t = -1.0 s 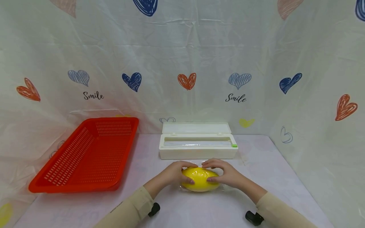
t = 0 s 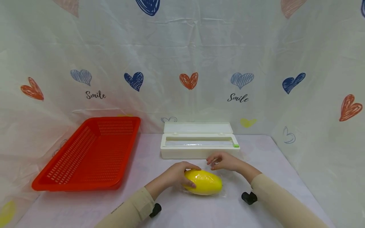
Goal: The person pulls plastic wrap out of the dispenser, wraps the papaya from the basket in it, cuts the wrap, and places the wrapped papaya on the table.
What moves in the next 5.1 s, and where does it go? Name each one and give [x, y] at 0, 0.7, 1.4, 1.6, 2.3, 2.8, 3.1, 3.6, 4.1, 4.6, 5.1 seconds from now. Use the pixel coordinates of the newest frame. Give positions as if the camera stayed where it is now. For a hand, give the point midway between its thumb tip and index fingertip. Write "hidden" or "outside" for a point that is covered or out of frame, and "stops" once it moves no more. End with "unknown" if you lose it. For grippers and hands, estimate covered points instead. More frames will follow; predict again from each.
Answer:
right hand: [208, 168] [208, 164] [204, 169] [205, 171] [204, 177] [207, 174] [206, 172] [207, 172] [210, 169] [211, 170] [211, 174]

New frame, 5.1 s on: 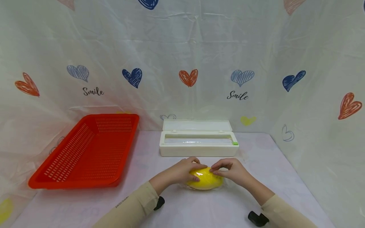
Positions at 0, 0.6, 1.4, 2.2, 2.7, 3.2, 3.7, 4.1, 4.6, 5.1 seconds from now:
left hand: [202, 177] [201, 178] [201, 178] [201, 178] [201, 178] [202, 178] [203, 177] [202, 175] [201, 169] [195, 167]
right hand: [211, 172] [227, 168] [229, 177] [224, 171] [217, 172] [217, 176] [213, 173] [210, 169] [203, 165] [203, 164]

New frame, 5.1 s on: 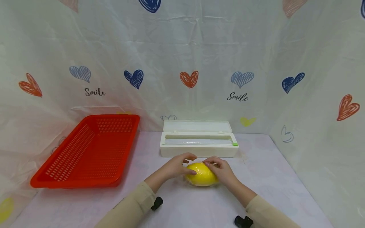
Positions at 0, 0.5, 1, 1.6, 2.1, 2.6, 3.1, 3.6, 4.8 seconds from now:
left hand: [196, 167] [184, 174] [176, 177] [176, 174] [181, 168] [186, 165] [188, 166] [186, 166] [177, 174]
right hand: [203, 164] [203, 167] [203, 167] [203, 167] [202, 167] [201, 168] [197, 169] [197, 172] [194, 175]

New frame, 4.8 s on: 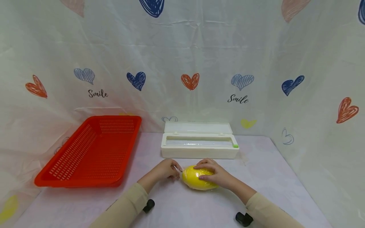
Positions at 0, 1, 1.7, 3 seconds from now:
yellow papaya in clear plastic wrap: [200, 177] [200, 178] [202, 178] [193, 172]
left hand: [178, 175] [187, 165] [195, 180] [187, 164]
right hand: [194, 175] [194, 174] [196, 172] [198, 168]

